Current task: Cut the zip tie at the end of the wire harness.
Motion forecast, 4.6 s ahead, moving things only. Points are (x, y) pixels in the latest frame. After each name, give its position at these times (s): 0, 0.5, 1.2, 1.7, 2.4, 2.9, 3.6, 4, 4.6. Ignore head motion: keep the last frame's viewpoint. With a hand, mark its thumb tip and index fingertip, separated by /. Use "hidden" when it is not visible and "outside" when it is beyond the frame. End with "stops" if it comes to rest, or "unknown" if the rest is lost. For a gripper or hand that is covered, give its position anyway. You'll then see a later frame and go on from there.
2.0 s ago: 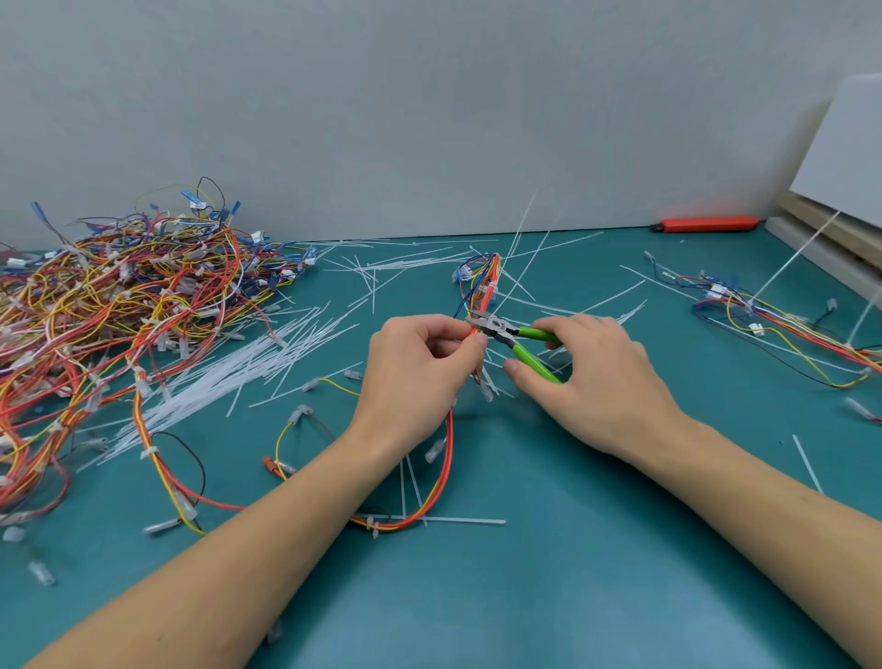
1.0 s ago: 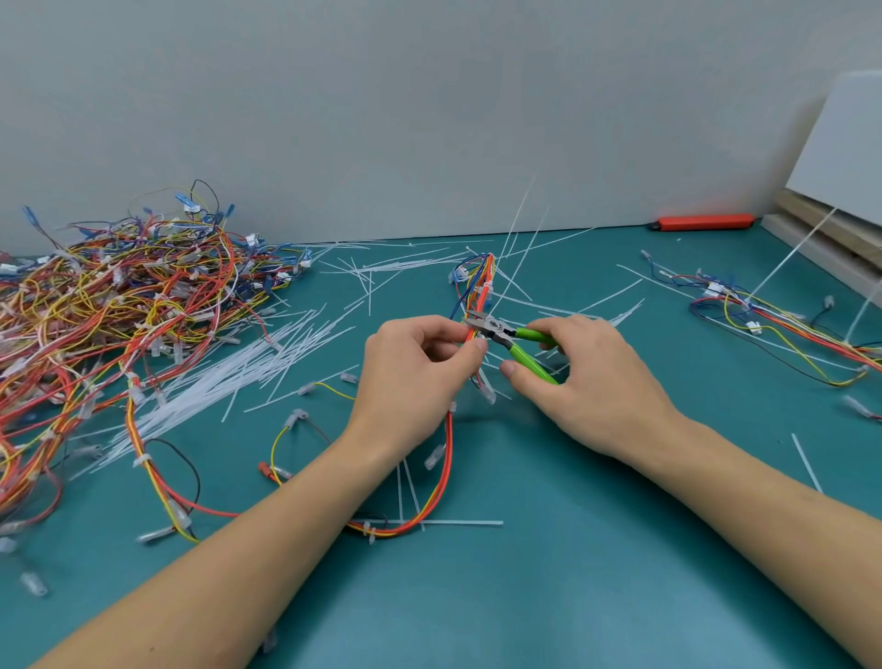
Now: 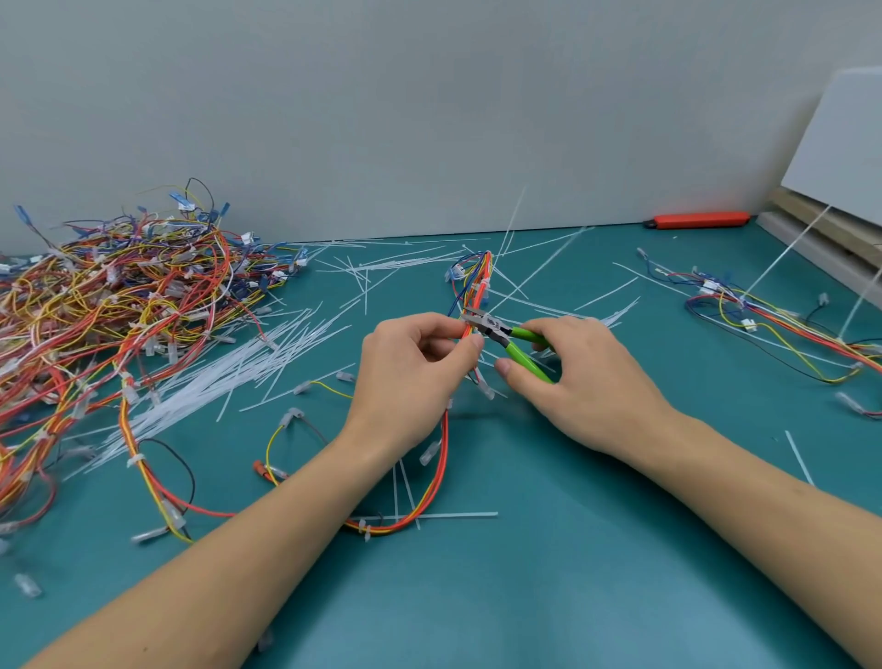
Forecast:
right hand: (500, 359)/(516, 338) (504, 359)/(533, 365) (504, 358)/(543, 369) (507, 361)/(516, 350) (504, 366)/(518, 347) (507, 361)/(528, 358) (507, 362)/(524, 356) (504, 360)/(544, 371) (506, 358)/(529, 355)

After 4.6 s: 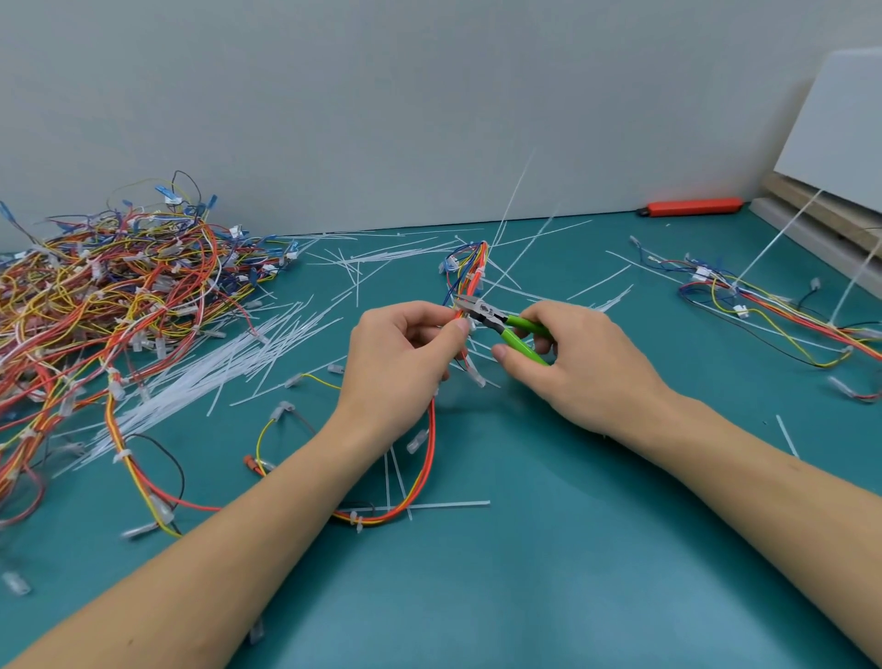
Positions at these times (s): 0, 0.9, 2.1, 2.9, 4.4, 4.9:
right hand: (497, 347)/(521, 345) (497, 348)/(530, 355) (497, 348)/(513, 338) (495, 350)/(509, 331) (498, 350)/(513, 331) (495, 344)/(519, 345)

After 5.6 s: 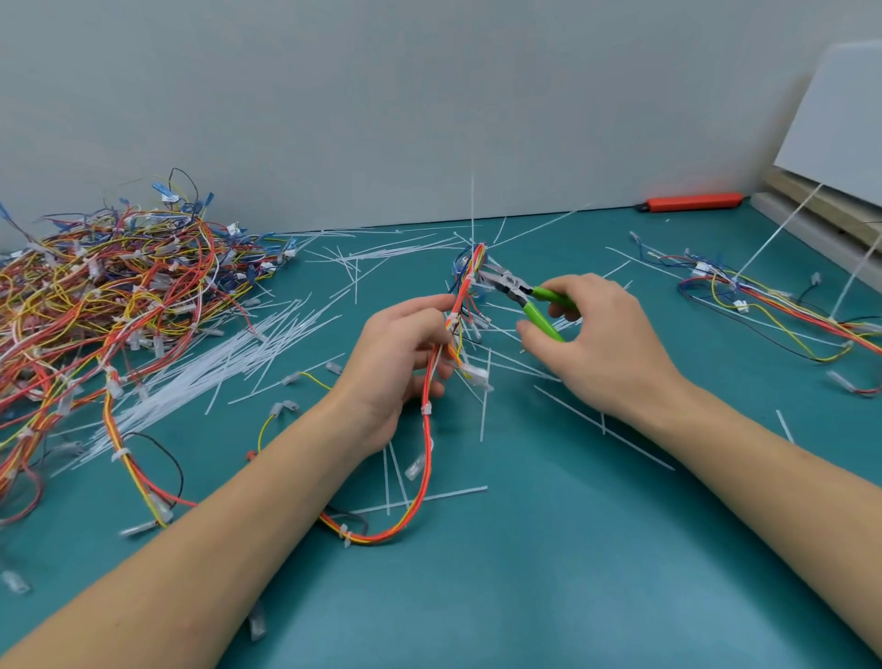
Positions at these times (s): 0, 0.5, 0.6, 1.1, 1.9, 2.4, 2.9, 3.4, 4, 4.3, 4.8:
green-handled cutting pliers: (525, 297) (520, 304) (521, 305) (501, 319) stops
red, orange and yellow wire harness: (427, 404) (449, 420) (451, 422) (444, 446) (454, 451) (459, 450) (458, 455) (457, 459) (449, 451) stops
left hand: (446, 341)/(467, 307) (468, 365)/(492, 312) (470, 369)/(490, 314) (456, 311)/(470, 320) (458, 319)/(462, 331) (456, 317)/(479, 322) (460, 319)/(476, 325) stops
right hand: (521, 323)/(534, 305) (513, 329)/(527, 311) (512, 330)/(528, 310) (499, 347)/(504, 325) (490, 353)/(500, 328) (495, 349)/(504, 317) (499, 350)/(504, 318) (494, 350)/(518, 352) (492, 350)/(498, 326) (495, 348)/(524, 355) (490, 352)/(493, 323)

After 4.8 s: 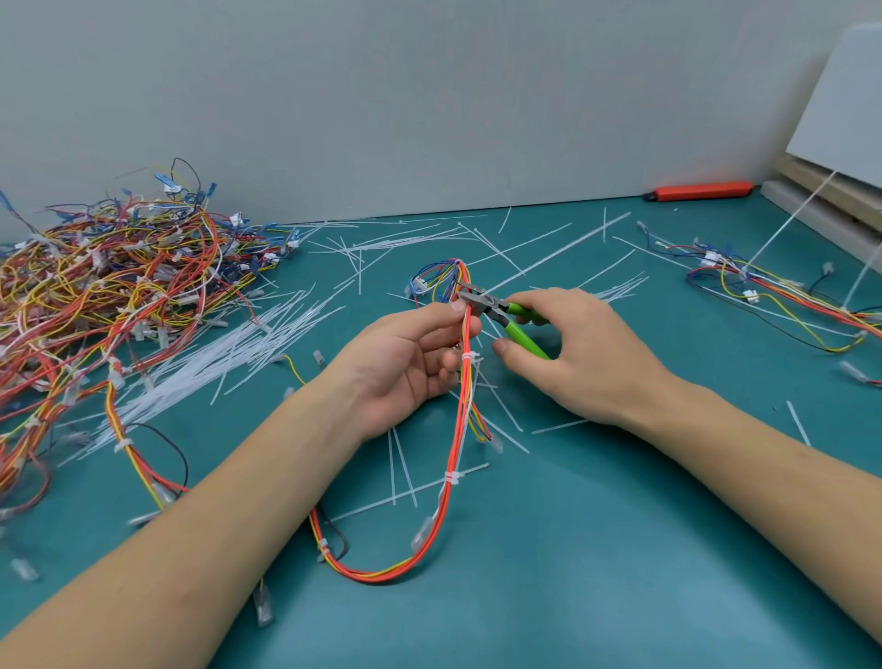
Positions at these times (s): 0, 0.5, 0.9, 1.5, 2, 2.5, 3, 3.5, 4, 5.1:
right hand: (496, 342)/(499, 313) (499, 346)/(506, 315) (500, 344)/(504, 318) (497, 345)/(499, 310) (497, 350)/(506, 334) (498, 349)/(513, 340) (493, 348)/(499, 318) (495, 342)/(524, 346) (493, 343)/(499, 310) (493, 345)/(499, 322)

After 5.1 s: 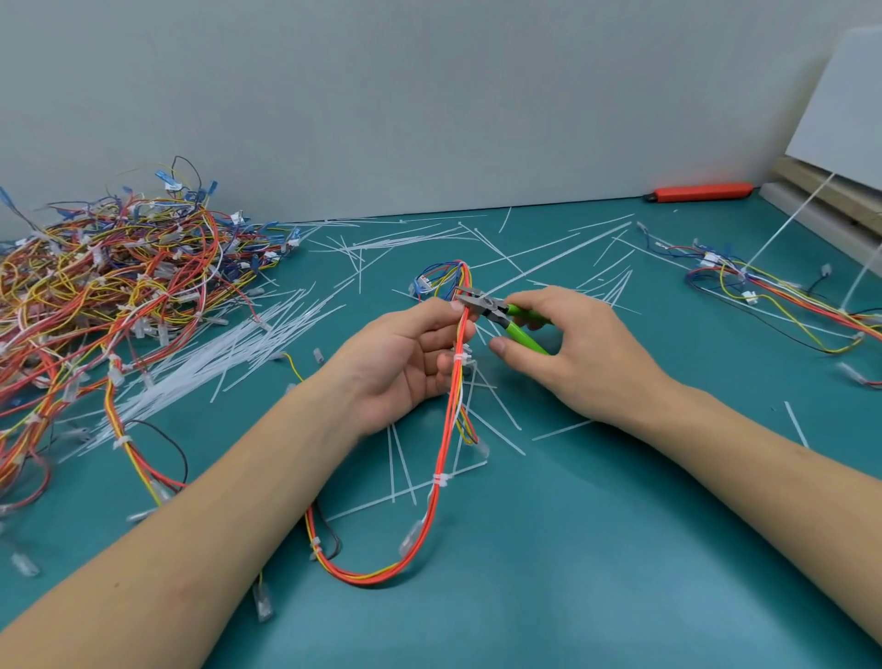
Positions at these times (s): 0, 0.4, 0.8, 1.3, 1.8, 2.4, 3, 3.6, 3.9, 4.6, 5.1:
right hand: (492, 344)/(499, 321) (498, 343)/(499, 311) (506, 342)/(520, 342) (498, 341)/(497, 310) (496, 345)/(497, 316) (509, 343)/(514, 340) (514, 344)/(516, 342) (503, 343)/(508, 338) (498, 345)/(504, 335) (499, 345)/(492, 316) (502, 345)/(497, 327)

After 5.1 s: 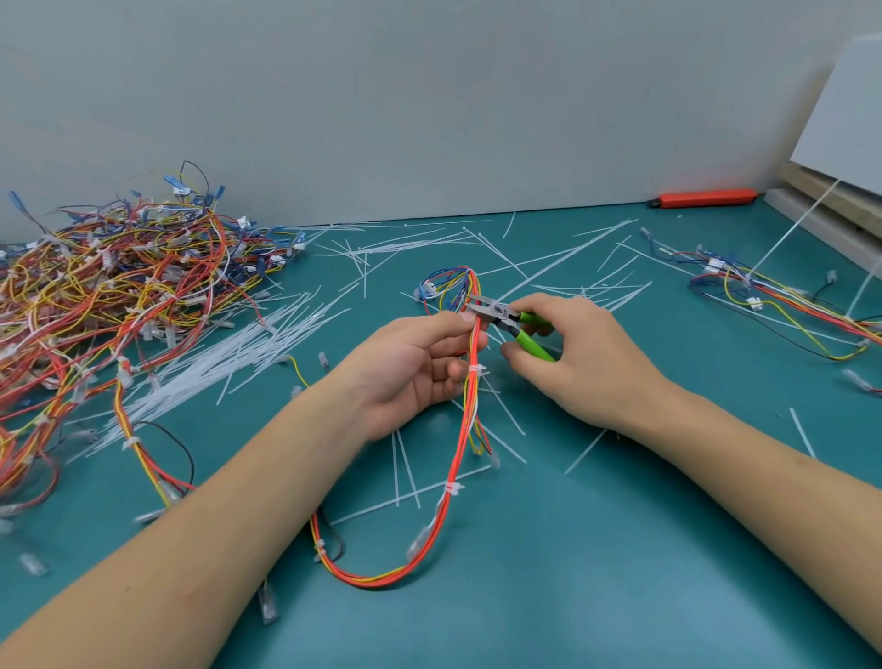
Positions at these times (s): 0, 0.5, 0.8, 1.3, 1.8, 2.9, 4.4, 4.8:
right hand: (505, 349)/(501, 332) (506, 344)/(504, 328) (522, 343)/(513, 325) (510, 351)/(502, 326) (514, 349)/(524, 356) (509, 347)/(525, 337) (514, 342)/(533, 343) (506, 340)/(543, 349)

